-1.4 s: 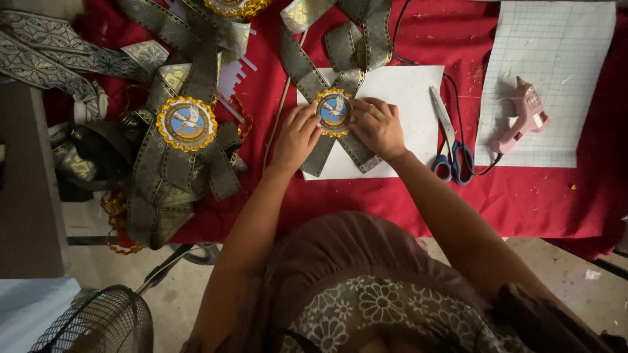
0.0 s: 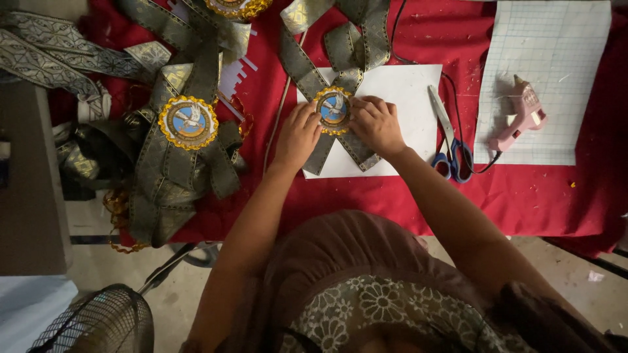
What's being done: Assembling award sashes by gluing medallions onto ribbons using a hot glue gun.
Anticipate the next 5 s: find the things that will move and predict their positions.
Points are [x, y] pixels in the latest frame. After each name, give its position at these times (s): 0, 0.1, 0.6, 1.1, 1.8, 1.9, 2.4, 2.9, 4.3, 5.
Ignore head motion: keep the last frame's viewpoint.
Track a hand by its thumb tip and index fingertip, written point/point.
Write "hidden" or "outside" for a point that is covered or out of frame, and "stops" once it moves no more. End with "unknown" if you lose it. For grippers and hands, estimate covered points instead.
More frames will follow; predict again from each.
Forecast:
round dove medallion with gold trim: [334, 110] [334, 110] [335, 109] [334, 109] [334, 109] [334, 109] [336, 107] [337, 110] [346, 182] [345, 184]
pink hot glue gun: [524, 113] [524, 113] [524, 113] [524, 113] [524, 113] [524, 113] [524, 113] [547, 114] [361, 78] [356, 77]
left hand: [320, 127]/[318, 115] [321, 127]/[319, 115] [321, 125]/[318, 114] [322, 124]/[322, 99] [325, 114]/[326, 93] [325, 112]/[325, 93] [331, 117]/[325, 96] [331, 118]/[321, 92] [346, 170]/[343, 162] [347, 173]/[343, 161]
right hand: [351, 125]/[352, 110] [352, 123]/[353, 109] [352, 124]/[352, 108] [350, 124]/[351, 107] [352, 124]/[351, 107] [352, 122]/[352, 106] [535, 113]/[555, 127] [535, 122]/[530, 124] [365, 89]/[372, 88] [361, 86]/[369, 87]

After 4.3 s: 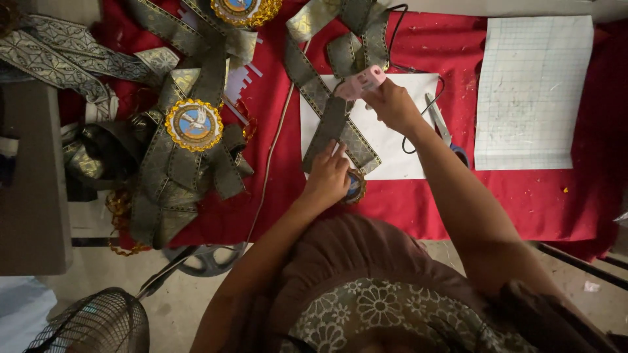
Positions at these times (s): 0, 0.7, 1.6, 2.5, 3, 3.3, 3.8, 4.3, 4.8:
pink hot glue gun: [361, 83] [356, 82] [358, 82] [369, 93] [372, 101] [368, 106] [359, 115] [353, 114] [344, 101]
right hand: [365, 94]/[371, 93] [360, 92]/[368, 93] [362, 93]/[370, 97] [374, 103]/[382, 107] [376, 110]/[384, 115] [373, 115]/[380, 115] [366, 125]/[375, 128] [359, 122]/[371, 125] [348, 110]/[362, 112]

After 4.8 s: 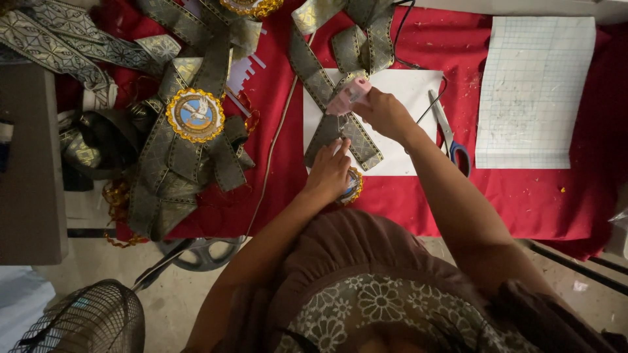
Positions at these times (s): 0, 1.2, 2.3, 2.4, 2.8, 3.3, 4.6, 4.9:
pink hot glue gun: [349, 96] [356, 85] [366, 77] [366, 78] [362, 93] [363, 97] [545, 128] [544, 130]
right hand: [353, 105]/[367, 109] [362, 95]/[369, 96] [369, 88]/[378, 93] [370, 90]/[378, 94] [365, 106]/[378, 98] [364, 112]/[383, 100] [499, 139]/[508, 131] [389, 123]/[373, 104]

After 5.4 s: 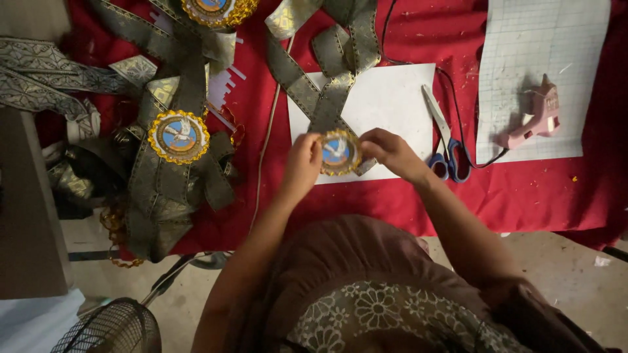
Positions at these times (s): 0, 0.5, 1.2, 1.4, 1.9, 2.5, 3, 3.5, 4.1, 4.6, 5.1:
round dove medallion with gold trim: [339, 152] [333, 137] [328, 117] stops
left hand: [319, 144]/[320, 139] [310, 140]/[310, 136] [307, 118]/[305, 115] [307, 117]/[303, 114] stops
right hand: [364, 146]/[359, 144] [357, 129]/[354, 129] [349, 109]/[349, 105] stops

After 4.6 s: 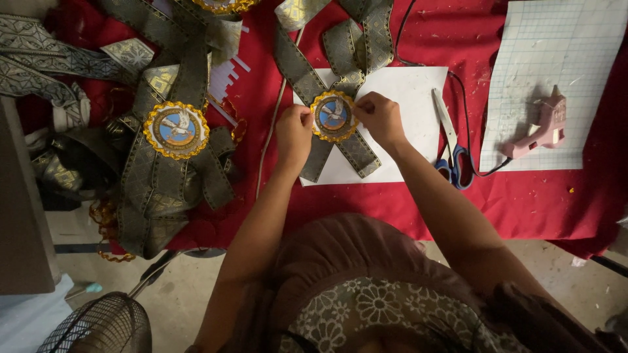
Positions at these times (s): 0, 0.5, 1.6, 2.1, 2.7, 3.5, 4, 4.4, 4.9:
left hand: [312, 113]/[308, 112] [312, 112]/[307, 111] [310, 110]/[306, 109] [311, 109]/[305, 108] [311, 109]/[305, 109] [311, 111]/[305, 110] [310, 111]/[306, 93] [310, 112]/[305, 97] [310, 115]/[304, 103]
right hand: [355, 109]/[357, 106] [354, 109]/[358, 106] [353, 107]/[357, 104] [353, 107]/[357, 103] [352, 106]/[357, 103] [353, 107]/[357, 104] [356, 103]/[358, 103] [344, 97]/[359, 103] [367, 96]/[364, 97]

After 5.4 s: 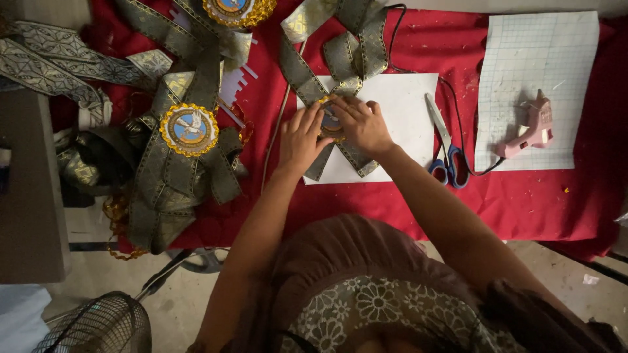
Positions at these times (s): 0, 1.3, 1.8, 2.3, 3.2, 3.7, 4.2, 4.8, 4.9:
left hand: [331, 141]/[320, 111] [325, 148]/[325, 132] [324, 151]/[326, 134] [324, 152]/[325, 137] [327, 135]/[319, 111] [327, 133]/[315, 106] stops
right hand: [341, 125]/[334, 104] [355, 146]/[345, 132] [351, 147]/[342, 131] [352, 138]/[348, 116] [361, 111]/[357, 104] [348, 127]/[366, 118] [352, 122]/[366, 120] [350, 112]/[370, 112] [348, 114]/[369, 110]

